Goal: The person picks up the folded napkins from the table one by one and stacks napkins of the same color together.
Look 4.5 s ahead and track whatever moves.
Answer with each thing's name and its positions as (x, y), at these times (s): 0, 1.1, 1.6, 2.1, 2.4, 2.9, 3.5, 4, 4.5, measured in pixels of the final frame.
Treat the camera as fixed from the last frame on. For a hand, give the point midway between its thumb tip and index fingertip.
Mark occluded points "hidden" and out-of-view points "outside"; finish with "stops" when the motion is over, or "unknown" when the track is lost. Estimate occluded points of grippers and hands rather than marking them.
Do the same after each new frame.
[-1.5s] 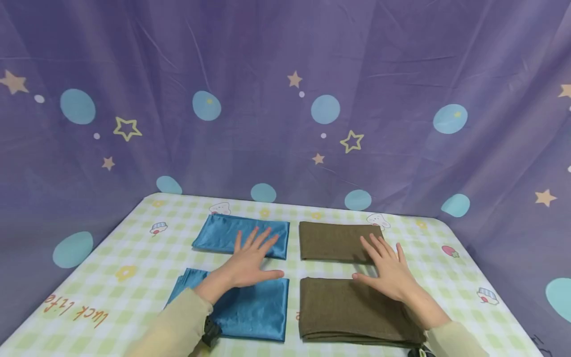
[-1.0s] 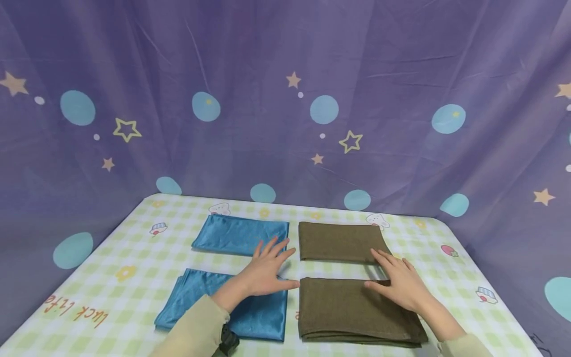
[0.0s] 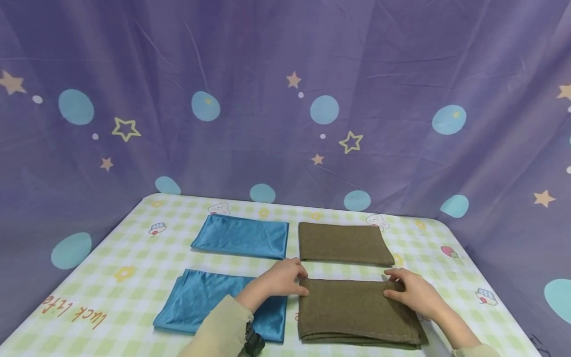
folded olive brown napkin: (356, 311) (357, 312) (357, 312) (357, 312) (357, 311) (356, 308) (356, 296) (355, 287) (354, 276)
left hand: (302, 285) (302, 291) (302, 290) (303, 287) (306, 284) (307, 277) (306, 268) (308, 258) (308, 248)
right hand: (376, 283) (380, 290) (380, 289) (381, 288) (383, 286) (384, 280) (386, 270) (383, 261) (384, 250)

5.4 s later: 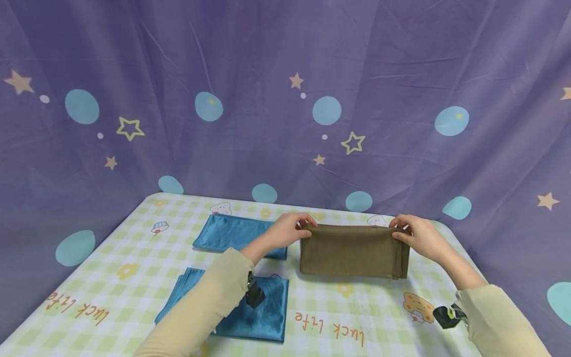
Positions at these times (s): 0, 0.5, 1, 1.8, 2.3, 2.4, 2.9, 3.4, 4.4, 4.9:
folded olive brown napkin: (354, 252) (351, 243) (352, 239) (350, 239) (349, 239) stops
left hand: (308, 230) (307, 222) (308, 216) (307, 216) (307, 216) (307, 216) (305, 216) (303, 217) (301, 222) (300, 227)
right hand: (385, 232) (383, 225) (382, 219) (379, 219) (378, 220) (378, 220) (376, 220) (375, 219) (370, 227) (366, 229)

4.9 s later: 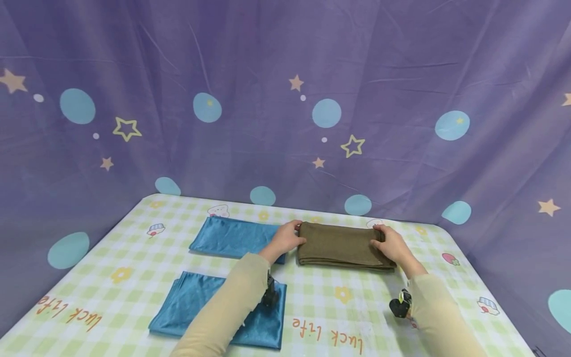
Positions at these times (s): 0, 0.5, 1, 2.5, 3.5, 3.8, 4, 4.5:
left hand: (298, 230) (298, 234) (298, 236) (275, 251) (249, 266) (237, 270) (229, 273) (212, 280)
right hand: (366, 233) (364, 235) (364, 233) (317, 249) (289, 268) (283, 276) (280, 280) (273, 287)

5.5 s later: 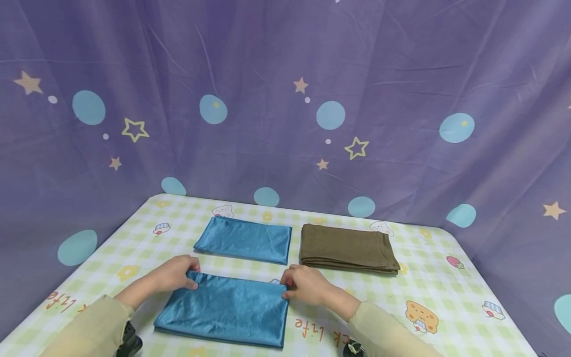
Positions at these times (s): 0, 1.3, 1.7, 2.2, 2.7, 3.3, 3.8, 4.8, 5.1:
folded blue satin napkin: (228, 307) (228, 308) (227, 308) (227, 306) (230, 299) (235, 288) (238, 275) (242, 249) (242, 243)
left hand: (191, 282) (191, 282) (190, 282) (187, 280) (191, 271) (192, 262) (194, 251) (195, 229) (196, 223)
right hand: (275, 291) (275, 294) (275, 293) (274, 289) (273, 278) (279, 269) (281, 259) (283, 237) (282, 233)

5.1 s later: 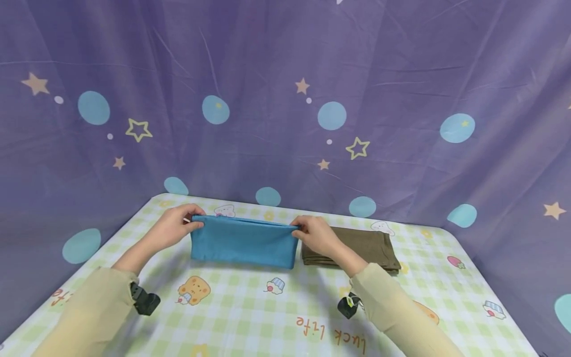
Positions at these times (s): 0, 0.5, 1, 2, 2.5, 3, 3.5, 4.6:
left hand: (198, 221) (198, 212) (201, 205) (208, 206) (210, 206) (213, 208) stops
right hand: (284, 232) (282, 225) (282, 220) (282, 219) (282, 219) (280, 221) (282, 219) (288, 222)

